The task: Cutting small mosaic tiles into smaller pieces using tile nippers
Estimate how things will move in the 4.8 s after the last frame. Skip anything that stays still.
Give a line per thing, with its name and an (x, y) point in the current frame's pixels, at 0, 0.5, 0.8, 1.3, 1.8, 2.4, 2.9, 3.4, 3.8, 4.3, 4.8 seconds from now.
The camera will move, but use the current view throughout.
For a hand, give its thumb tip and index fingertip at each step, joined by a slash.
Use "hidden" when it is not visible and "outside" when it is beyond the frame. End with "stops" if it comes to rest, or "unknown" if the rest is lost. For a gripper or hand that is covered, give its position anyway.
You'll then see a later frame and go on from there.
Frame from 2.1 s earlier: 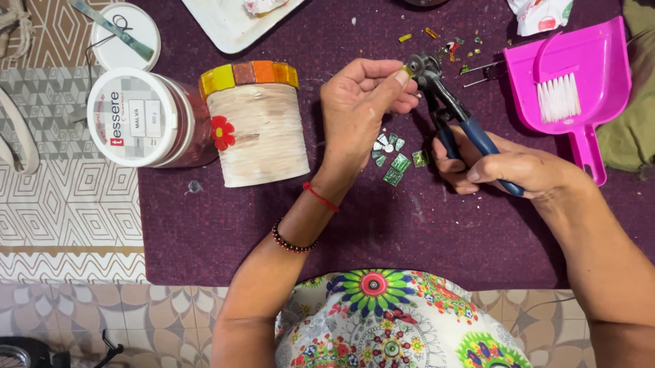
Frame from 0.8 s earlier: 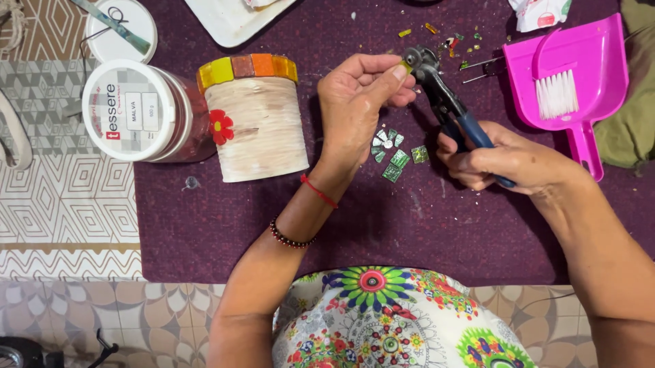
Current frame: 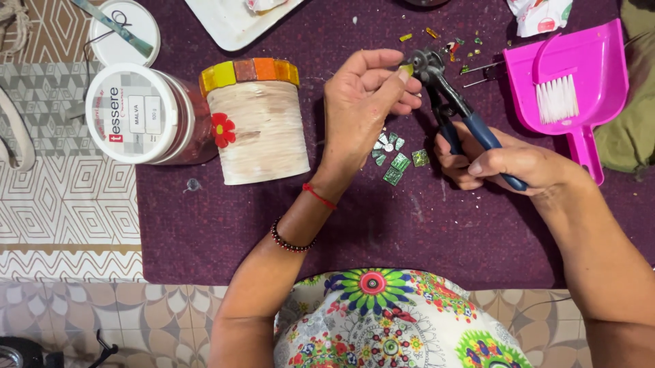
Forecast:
right hand: (476, 175)/(442, 156) (479, 177)/(446, 154) (476, 177)/(449, 155) (467, 177)/(443, 156) (471, 179)/(437, 159) (456, 172)/(444, 154) (477, 166)/(447, 149) (479, 177)/(440, 156) (477, 178)/(442, 159) (473, 174)/(448, 155) (460, 171)/(455, 157)

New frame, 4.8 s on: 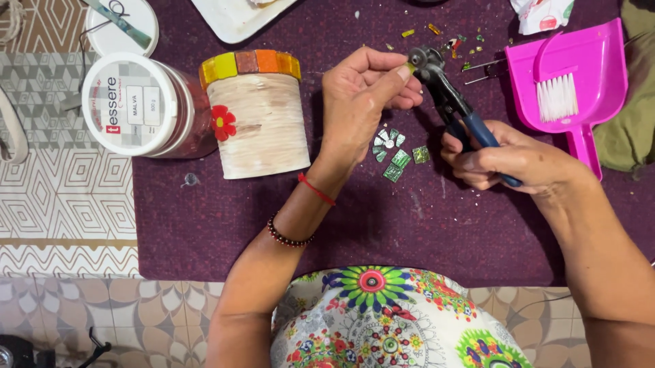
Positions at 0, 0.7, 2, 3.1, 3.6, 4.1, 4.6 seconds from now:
right hand: (463, 168)/(458, 154) (472, 175)/(443, 156) (466, 176)/(438, 157) (471, 175)/(442, 156) (473, 179)/(439, 160) (471, 178)/(438, 163) (467, 179)/(442, 157)

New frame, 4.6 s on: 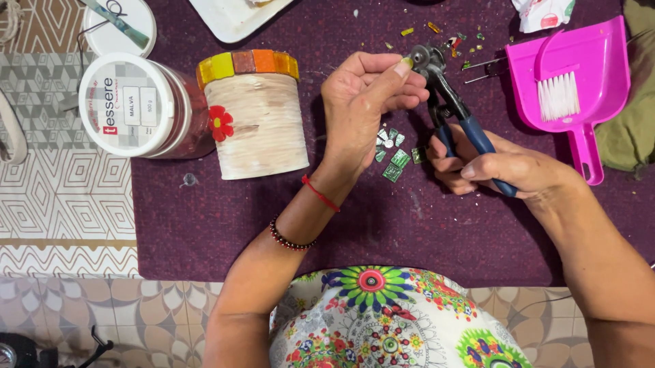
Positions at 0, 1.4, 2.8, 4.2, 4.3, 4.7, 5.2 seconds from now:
blue-handled tile nippers: (449, 106) (466, 88) (449, 109) (449, 111) (449, 110) (445, 108) (452, 109)
left hand: (405, 63)/(399, 64) (411, 63)/(403, 52) (400, 75)/(404, 60) (402, 77)/(402, 67) (401, 77)/(402, 67) (400, 75)/(401, 66) (408, 75)/(405, 65)
right hand: (466, 179)/(441, 158) (488, 162)/(452, 144) (467, 177)/(445, 157) (478, 185)/(441, 161) (477, 185)/(442, 162) (466, 178)/(448, 159) (484, 183)/(441, 163)

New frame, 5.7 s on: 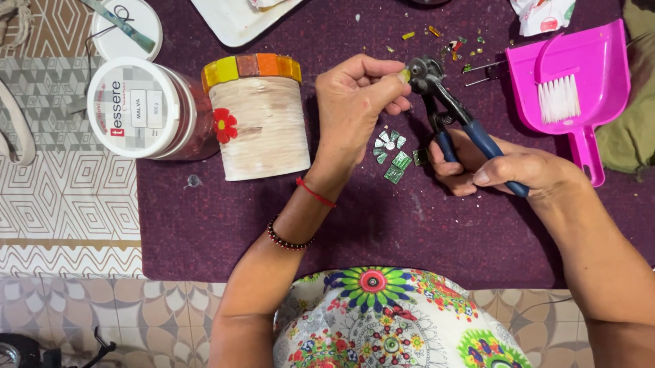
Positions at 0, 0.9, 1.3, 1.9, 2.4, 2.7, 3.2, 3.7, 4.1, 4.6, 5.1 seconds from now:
blue-handled tile nippers: (451, 112) (453, 113) (467, 95) (466, 94) (463, 95) (460, 106) (455, 111) stops
small yellow glass tile: (405, 75) (407, 77) (414, 63) (399, 56) (402, 56) (410, 68) stops
left hand: (406, 82)/(404, 71) (406, 82)/(405, 71) (411, 68)/(409, 52) (405, 61)/(402, 48) (400, 63)/(402, 37) (409, 71)/(405, 66) (410, 72)/(406, 70) (405, 75)/(406, 70) (405, 76)/(405, 70) (404, 75)/(403, 69) (402, 80)/(407, 68)
right hand: (483, 186)/(441, 165) (482, 181)/(452, 161) (493, 165)/(460, 149) (493, 163)/(456, 148) (490, 167)/(453, 151) (488, 178)/(449, 159) (486, 183)/(446, 161) (485, 184)/(444, 160) (485, 184)/(445, 163) (473, 178)/(449, 160) (486, 184)/(447, 162)

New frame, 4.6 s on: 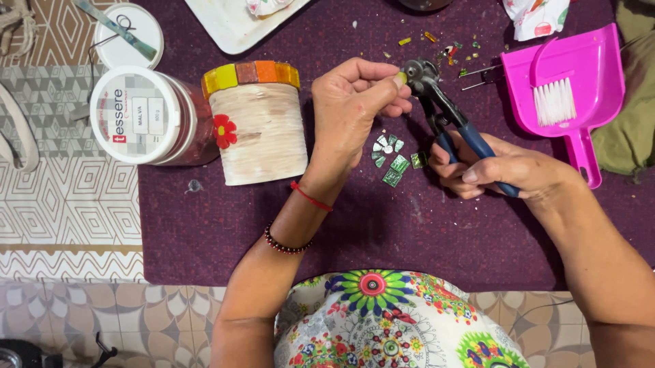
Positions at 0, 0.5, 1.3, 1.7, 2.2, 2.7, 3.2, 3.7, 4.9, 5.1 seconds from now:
right hand: (470, 181)/(445, 163) (482, 187)/(443, 166) (476, 188)/(444, 166) (471, 186)/(443, 165) (468, 186)/(441, 164) (465, 183)/(442, 161) (474, 180)/(441, 161) (482, 187)/(441, 163) stops

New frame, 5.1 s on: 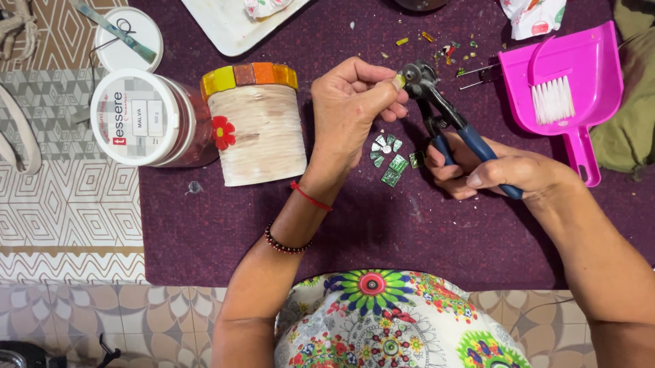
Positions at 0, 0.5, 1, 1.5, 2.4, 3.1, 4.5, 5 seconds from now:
blue-handled tile nippers: (444, 119) (443, 119) (442, 118) (460, 101) (457, 103) (448, 117) stops
small yellow glass tile: (400, 80) (399, 80) (397, 80) (402, 70) (399, 65) (404, 76) stops
left hand: (399, 84)/(395, 81) (399, 83)/(393, 80) (397, 83)/(393, 79) (403, 79)/(401, 59) (399, 73)/(399, 46) (400, 79)/(402, 71) stops
right hand: (476, 188)/(441, 166) (477, 189)/(439, 166) (469, 184)/(443, 165) (486, 172)/(450, 155) (484, 173)/(447, 156) (479, 185)/(441, 164) (471, 188)/(441, 166) (476, 185)/(445, 166)

